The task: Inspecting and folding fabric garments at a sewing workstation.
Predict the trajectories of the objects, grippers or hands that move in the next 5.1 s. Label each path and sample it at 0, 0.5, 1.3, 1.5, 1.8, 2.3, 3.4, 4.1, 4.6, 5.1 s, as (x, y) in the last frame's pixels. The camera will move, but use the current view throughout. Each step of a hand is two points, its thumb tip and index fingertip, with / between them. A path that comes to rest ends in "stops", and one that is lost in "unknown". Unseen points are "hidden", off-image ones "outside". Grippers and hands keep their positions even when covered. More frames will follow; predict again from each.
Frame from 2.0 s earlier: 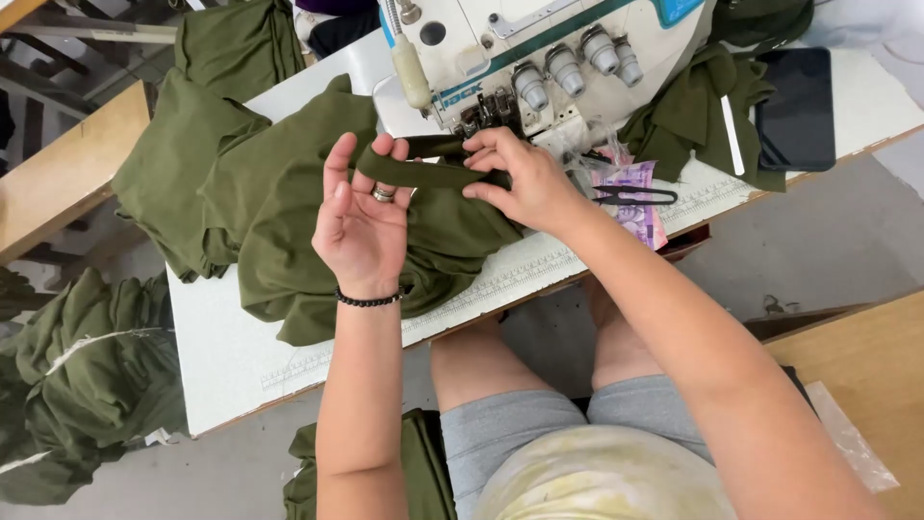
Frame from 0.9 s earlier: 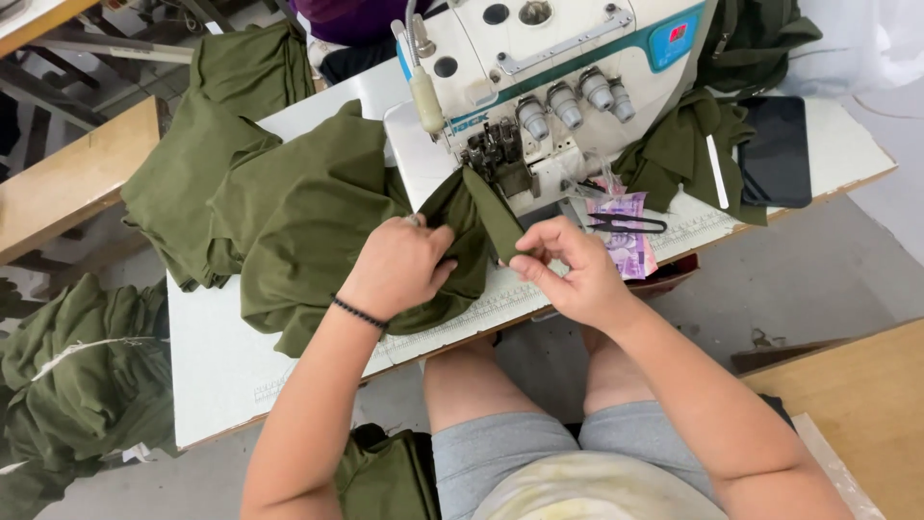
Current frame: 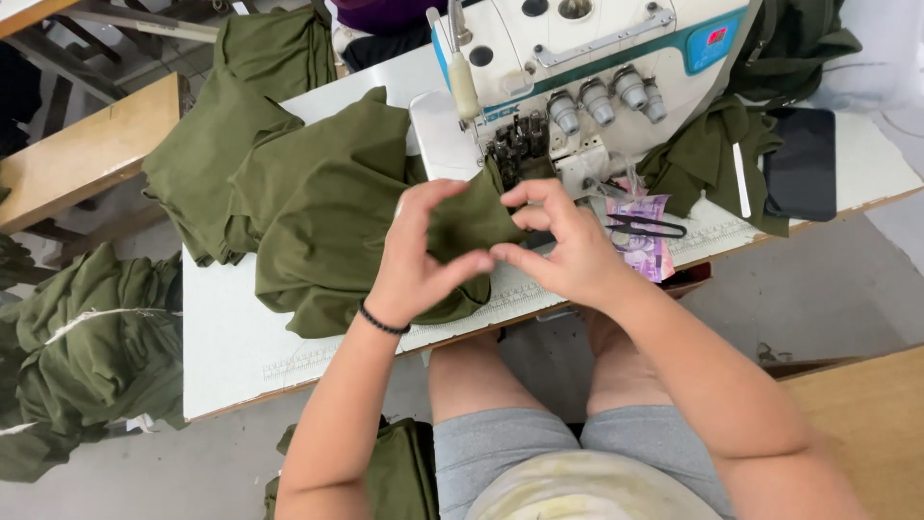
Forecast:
olive green T-shirt: (361, 238) (359, 206) (407, 204) (397, 206) (399, 202) (398, 196) (376, 206) (364, 237) stops
left hand: (496, 265)/(458, 183) (270, 213)/(292, 192) (500, 255)/(504, 255) (501, 252)/(508, 236) (510, 252)/(512, 250) (521, 251)/(521, 255) (496, 187)/(485, 198) (526, 289)/(516, 290) (513, 296)/(518, 278) (516, 283)/(503, 282)
right hand: (497, 251)/(507, 204) (500, 279)/(535, 267) (511, 270)/(536, 246) (513, 277)/(543, 253) (524, 289)/(555, 274) (513, 268)/(546, 250) (505, 258)/(540, 221) (518, 241)/(543, 199) (531, 287)/(544, 267) (534, 264)/(547, 261)

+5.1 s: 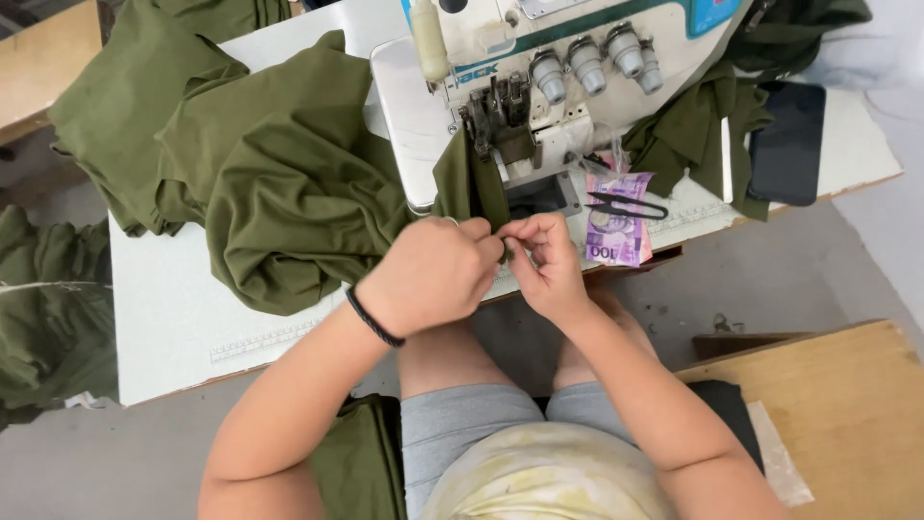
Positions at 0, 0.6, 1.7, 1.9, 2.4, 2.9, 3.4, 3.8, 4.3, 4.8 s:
olive green T-shirt: (321, 214) (333, 205) (307, 217) (303, 214) (292, 220) (290, 229) (294, 227) (293, 228) (303, 230) (320, 223)
black thread snips: (627, 207) (627, 207) (627, 207) (627, 207) (635, 205) (644, 203) (632, 207) (483, 174) (596, 205) (638, 213)
left hand: (490, 264)/(476, 263) (505, 254)/(502, 249) (491, 223)/(493, 214) (489, 215)/(489, 206) (469, 173)/(468, 160) (435, 183)/(425, 174) (437, 193)/(429, 185) (435, 184)/(426, 180) (457, 240)/(455, 226) (482, 247)/(472, 218)
right hand: (510, 241)/(523, 239) (506, 212)/(512, 200) (498, 191)/(525, 191) (497, 187)/(525, 187) (580, 206)/(599, 208) (632, 205)/(636, 193) (626, 200)/(613, 208) (478, 175)/(484, 149) (572, 202)/(583, 184) (495, 220)/(513, 203)

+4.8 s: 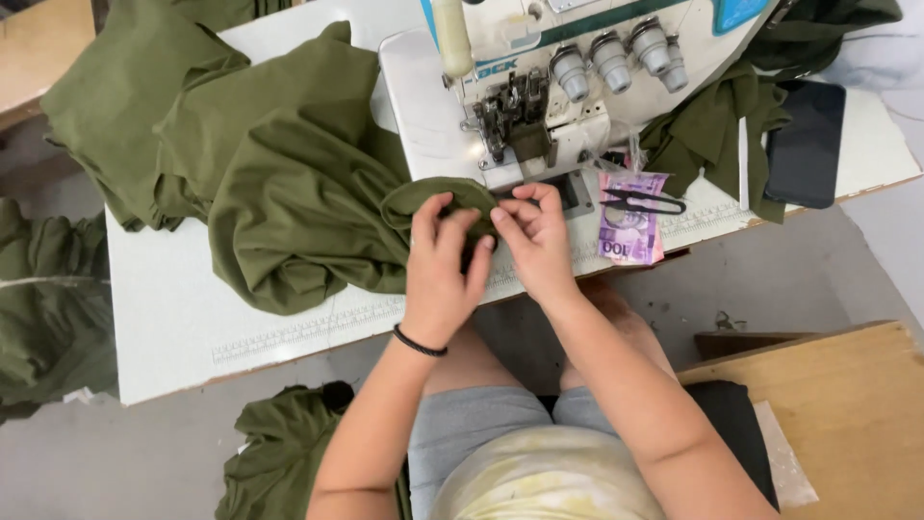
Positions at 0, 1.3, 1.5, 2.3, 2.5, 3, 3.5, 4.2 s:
olive green T-shirt: (321, 214) (314, 230) (309, 232) (314, 229) (314, 229) (355, 226) (379, 250) (366, 319)
left hand: (485, 239)/(475, 209) (442, 221)/(437, 221) (427, 222)/(426, 223) (459, 265)/(443, 227) (466, 262)/(448, 230) (285, 295)/(216, 287) (319, 300)/(309, 304) (228, 323)/(254, 319)
right hand: (497, 212)/(516, 195) (501, 252)/(523, 229) (499, 256)/(533, 238) (496, 256)/(527, 251) (501, 256)/(531, 248) (562, 265)/(581, 217) (552, 294)/(568, 230) (375, 229)/(333, 132)

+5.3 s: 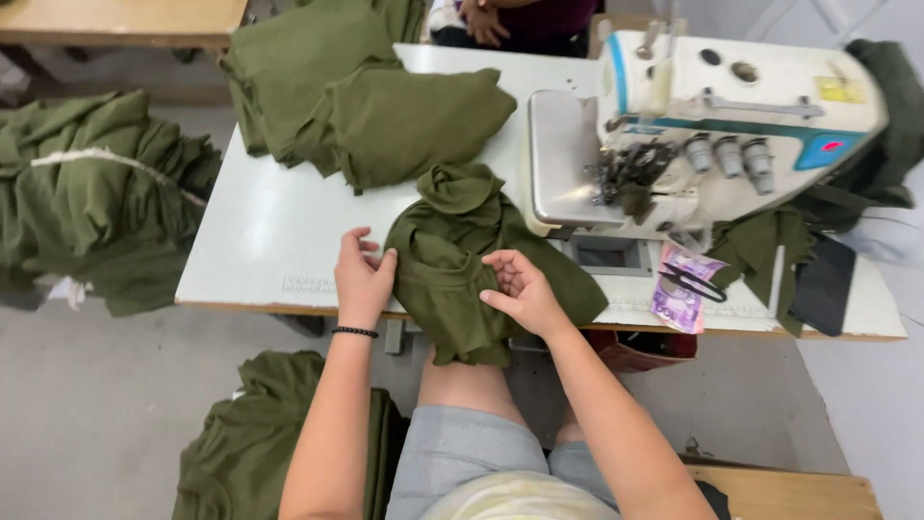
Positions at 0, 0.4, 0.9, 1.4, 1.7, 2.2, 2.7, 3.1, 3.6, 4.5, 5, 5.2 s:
olive green T-shirt: (469, 260) (473, 268) (420, 215) (418, 190) (439, 216) (423, 234) (456, 242) (458, 257) (469, 265) (390, 160) (392, 120) (390, 110)
left hand: (391, 255)/(367, 233) (457, 270)/(444, 279) (368, 61)/(349, 59) (333, 13)/(332, 1) (368, 97)/(379, 99) (366, 152)/(375, 156) (431, 192)/(435, 192) (424, 209)/(430, 219) (456, 210)/(457, 205) (413, 7)/(395, 2) (455, 138)/(449, 126) (451, 133)/(445, 105)
right hand: (479, 296)/(484, 258) (486, 303)/(490, 274) (467, 139)/(463, 128) (497, 113)/(505, 86) (496, 153)/(493, 112) (474, 175)/(479, 165) (486, 179)/(473, 151) (493, 184)/(477, 182) (485, 197)/(474, 190) (433, 150)/(425, 143) (482, 119)/(491, 107) (480, 107)/(491, 94)

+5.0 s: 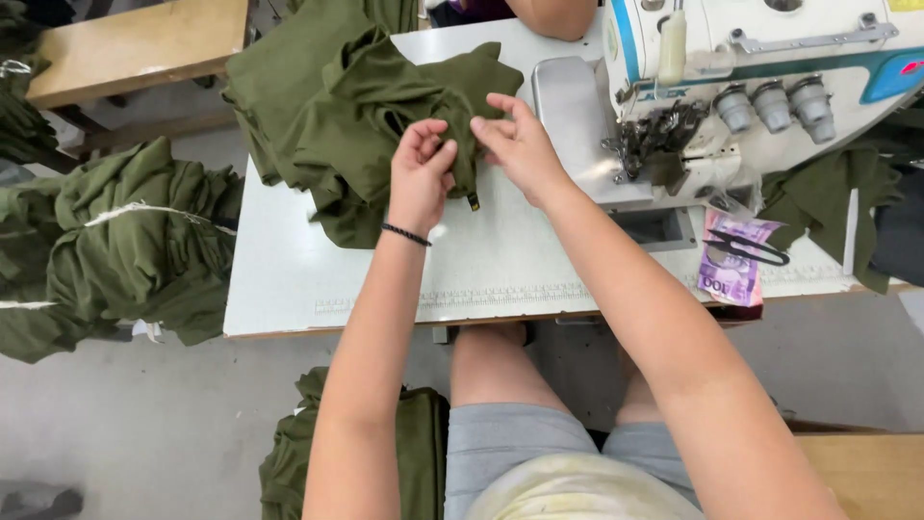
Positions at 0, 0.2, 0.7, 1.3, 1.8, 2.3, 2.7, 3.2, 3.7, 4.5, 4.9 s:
olive green T-shirt: (383, 137) (379, 128) (381, 126) (371, 125) stops
left hand: (453, 142)/(444, 132) (447, 139)/(437, 109) (447, 113)/(434, 107) (443, 110)/(456, 116) (445, 111)/(452, 121) (444, 113)/(450, 123) (438, 114)/(447, 124) (442, 114)/(446, 123) (435, 113)/(437, 132) (438, 112)/(440, 118) (441, 119)/(443, 109)
right hand: (475, 120)/(486, 101) (472, 105)/(482, 87) (462, 83)/(456, 58) (455, 90)/(477, 87) (449, 101)/(468, 95) (455, 101)/(469, 95) (453, 105)/(472, 94) (453, 106)/(448, 97) (456, 114)/(444, 104) (452, 107)/(471, 90) (449, 108)/(470, 93)

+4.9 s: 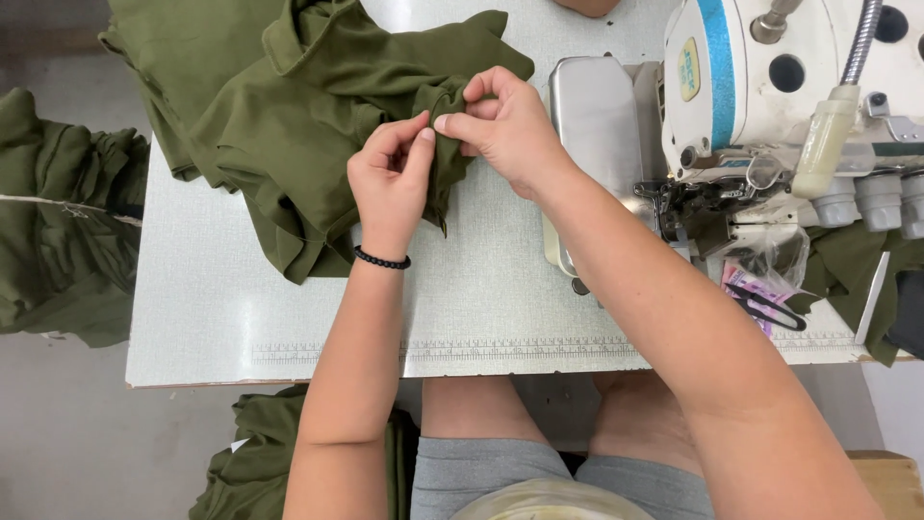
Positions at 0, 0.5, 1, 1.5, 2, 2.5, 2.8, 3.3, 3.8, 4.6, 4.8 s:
olive green T-shirt: (328, 133) (319, 135) (315, 135) (315, 135) (315, 134) (331, 129) (349, 123) (331, 124) (328, 122) (351, 131) (350, 131)
left hand: (427, 134)/(431, 119) (416, 132)/(424, 138) (417, 133)/(424, 135) (416, 132)/(423, 124) (421, 133)/(424, 125) (440, 172)/(425, 176) (378, 200)/(392, 200) (395, 153)/(385, 109) (397, 155)/(379, 152) (412, 157)/(411, 140) (411, 158)/(408, 143)
right hand: (440, 121)/(470, 102) (434, 133)/(461, 112) (435, 134)/(462, 113) (438, 131)/(467, 111) (440, 130)/(467, 111) (489, 59)/(505, 60) (555, 29)/(561, 8) (433, 142)/(449, 125) (431, 137)/(465, 114) (418, 142)/(455, 120) (418, 143)/(453, 122)

